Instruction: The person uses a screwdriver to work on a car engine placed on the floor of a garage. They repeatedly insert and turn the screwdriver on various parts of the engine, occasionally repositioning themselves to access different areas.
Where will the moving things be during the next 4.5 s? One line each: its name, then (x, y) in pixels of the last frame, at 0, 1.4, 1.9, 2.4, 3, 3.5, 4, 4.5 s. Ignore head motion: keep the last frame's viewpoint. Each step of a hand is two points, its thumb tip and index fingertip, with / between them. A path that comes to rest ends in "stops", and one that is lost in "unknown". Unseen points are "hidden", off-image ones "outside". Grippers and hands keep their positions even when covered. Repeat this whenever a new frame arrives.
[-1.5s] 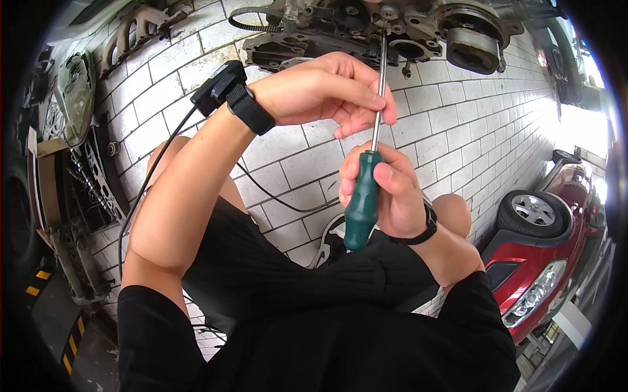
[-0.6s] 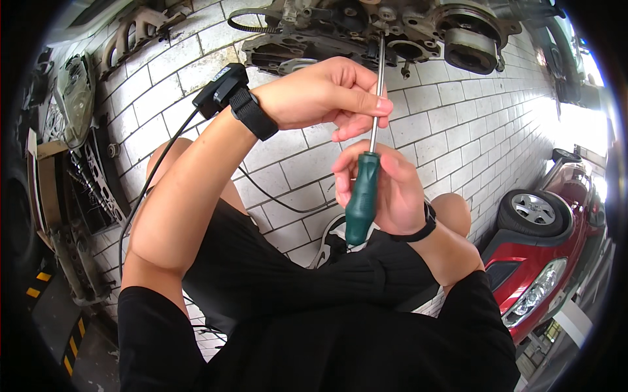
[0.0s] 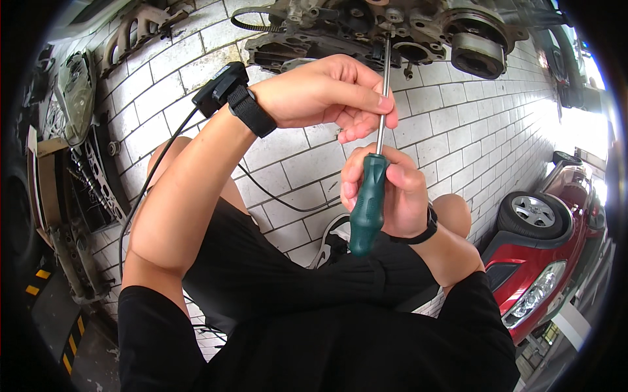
green-handled screwdriver: (380, 148) (376, 147) (379, 148) (374, 147) (362, 163) (362, 152) (335, 145) (332, 144)
left hand: (398, 101)/(387, 126) (400, 105)/(380, 120) (399, 108)/(382, 125) (393, 105)/(385, 123) (386, 146)/(361, 149) (382, 144)/(356, 138) (351, 136)/(331, 134) (345, 123)/(338, 129)
right hand: (395, 161)/(352, 176) (377, 170)/(345, 178) (390, 173)/(344, 175) (378, 181)/(346, 181) (328, 202)/(320, 200) (325, 198)/(318, 193) (305, 209)/(302, 206) (300, 208)/(298, 202)

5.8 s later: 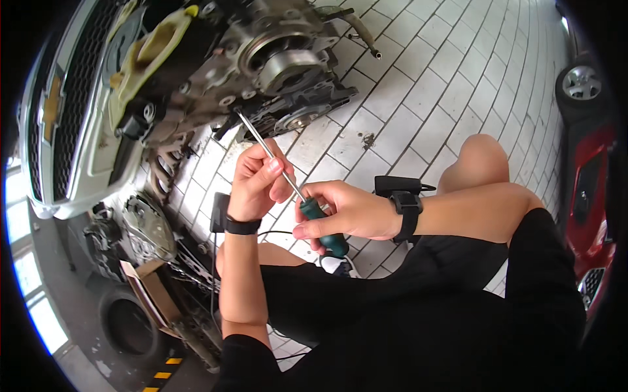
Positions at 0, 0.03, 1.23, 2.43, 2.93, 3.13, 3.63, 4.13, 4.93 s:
green-handled screwdriver: (295, 189) (292, 187) (276, 211) (326, 170) (329, 167) (331, 168) (336, 167) (342, 171) (341, 172)
left hand: (273, 158)/(283, 171) (273, 157)/(281, 171) (246, 163)/(263, 176) (309, 114)/(316, 147) (310, 109)/(319, 141) (313, 111)/(323, 142) (325, 145)/(335, 164) (333, 192)/(357, 184) (343, 202)/(349, 182)
right hand: (299, 230)/(301, 232) (297, 229)/(301, 230) (275, 233)/(279, 241) (325, 205)/(342, 203) (330, 219)/(347, 197) (338, 247)/(358, 209) (355, 246)/(344, 229) (364, 234)/(348, 252) (361, 229)/(358, 218)

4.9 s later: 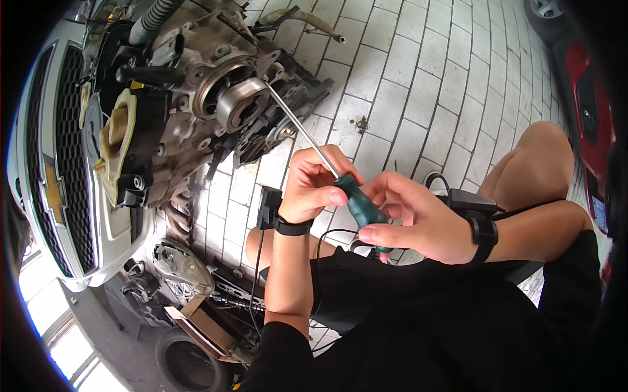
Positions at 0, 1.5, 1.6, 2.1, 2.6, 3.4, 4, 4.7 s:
green-handled screwdriver: (334, 172) (346, 164) (351, 160) (348, 162) (350, 161) (344, 145) (346, 139) (351, 138)
left hand: (344, 201)/(346, 179) (362, 187)/(369, 179) (367, 182)/(373, 174) (367, 189)/(370, 177) (365, 185)/(372, 178) (349, 146)/(348, 146) (356, 145)/(351, 141) (359, 145)/(355, 143)
right hand: (367, 223)/(364, 211) (364, 210)/(348, 200) (365, 210)/(355, 200) (365, 209)/(355, 204) (369, 200)/(358, 202) (351, 163)/(354, 168) (360, 161)/(362, 162) (364, 153)/(363, 157)

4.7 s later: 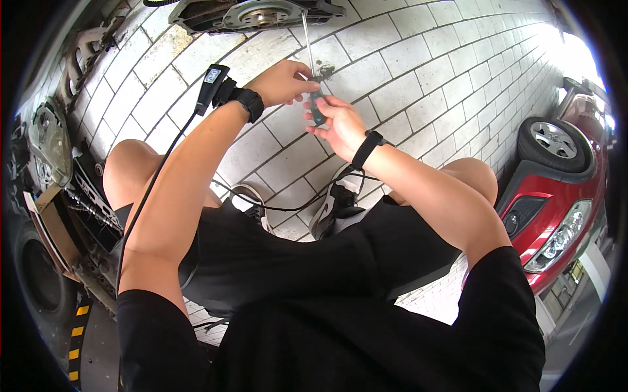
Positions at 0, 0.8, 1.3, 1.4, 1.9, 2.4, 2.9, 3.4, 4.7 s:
green-handled screwdriver: (313, 74) (309, 72) (308, 72) (306, 72) (306, 72) (303, 73) stops
left hand: (317, 87)/(310, 83) (316, 83)/(308, 86) (318, 83)/(307, 84) (318, 83)/(306, 83) (319, 87)/(312, 88) (317, 86)/(295, 89) (311, 85)/(304, 82) (311, 88)/(309, 82) (309, 87)/(305, 84)
right hand: (317, 98)/(310, 101) (313, 98)/(308, 101) (311, 104)/(304, 103) (310, 102)/(304, 101) (311, 95)/(302, 98) (300, 107)/(305, 103) (298, 109)/(299, 108) (293, 113)/(299, 105) (292, 104)/(296, 97)

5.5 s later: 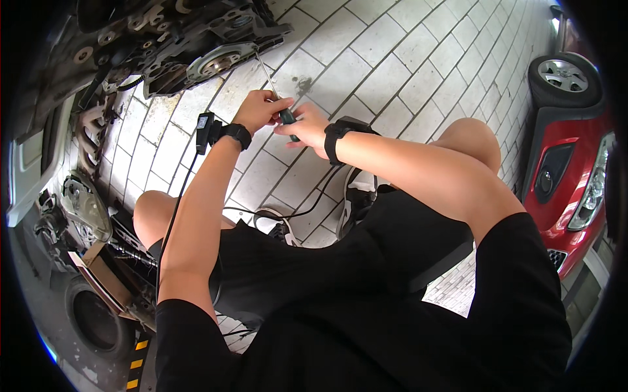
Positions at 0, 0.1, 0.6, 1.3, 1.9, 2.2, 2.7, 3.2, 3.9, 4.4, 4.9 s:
green-handled screwdriver: (278, 99) (277, 98) (281, 98) (280, 99) (279, 98) (281, 99) (281, 99) (281, 99) (280, 98) (266, 113) (264, 111)
left hand: (292, 102)/(283, 109) (292, 102)/(282, 109) (290, 101)/(284, 101) (291, 104)/(284, 108) (294, 108)/(287, 110) (293, 108)/(284, 109) (290, 109)/(282, 111) (290, 109)/(282, 109) (289, 105)/(279, 106) (280, 120)/(264, 124) (277, 119)/(262, 122)
right hand: (277, 127)/(288, 117) (281, 127)/(289, 120) (283, 129)/(288, 121) (283, 129)/(287, 124) (280, 122)/(287, 121) (281, 126)/(289, 121) (280, 127)/(286, 126) (282, 125)/(283, 124) (281, 124)/(285, 123) (269, 149)/(269, 138) (264, 147)/(264, 137)

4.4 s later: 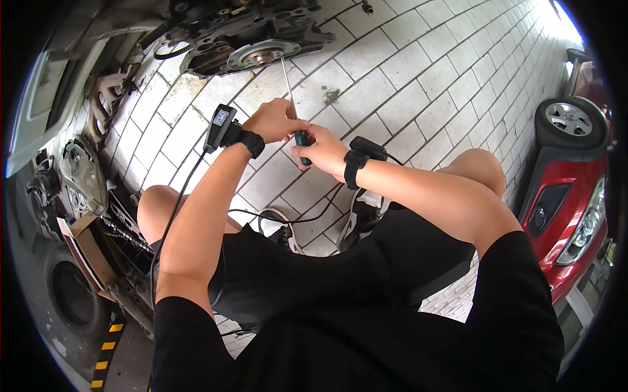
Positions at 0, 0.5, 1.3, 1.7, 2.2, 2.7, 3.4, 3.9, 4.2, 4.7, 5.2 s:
green-handled screwdriver: (295, 115) (293, 112) (296, 105) (297, 105) (294, 105) (297, 105) (279, 118) (278, 112) (277, 112) (281, 111) (285, 120)
left hand: (308, 124)/(290, 124) (305, 122)/(288, 123) (307, 114)/(296, 115) (306, 115)/(301, 113) (310, 114)/(302, 113) (314, 116)/(297, 116) (288, 119)/(286, 114) (287, 114)/(285, 111) (285, 113)/(280, 109) (284, 116)/(284, 115) (289, 121)/(291, 116)
right hand: (292, 150)/(293, 139) (288, 147)/(288, 137) (292, 134)/(298, 133) (297, 133)/(298, 132) (294, 133)/(294, 134) (300, 133)/(303, 140) (283, 134)/(278, 130) (273, 133)/(276, 137) (270, 141)/(277, 140) (277, 139)/(280, 136) (284, 137)/(284, 135)

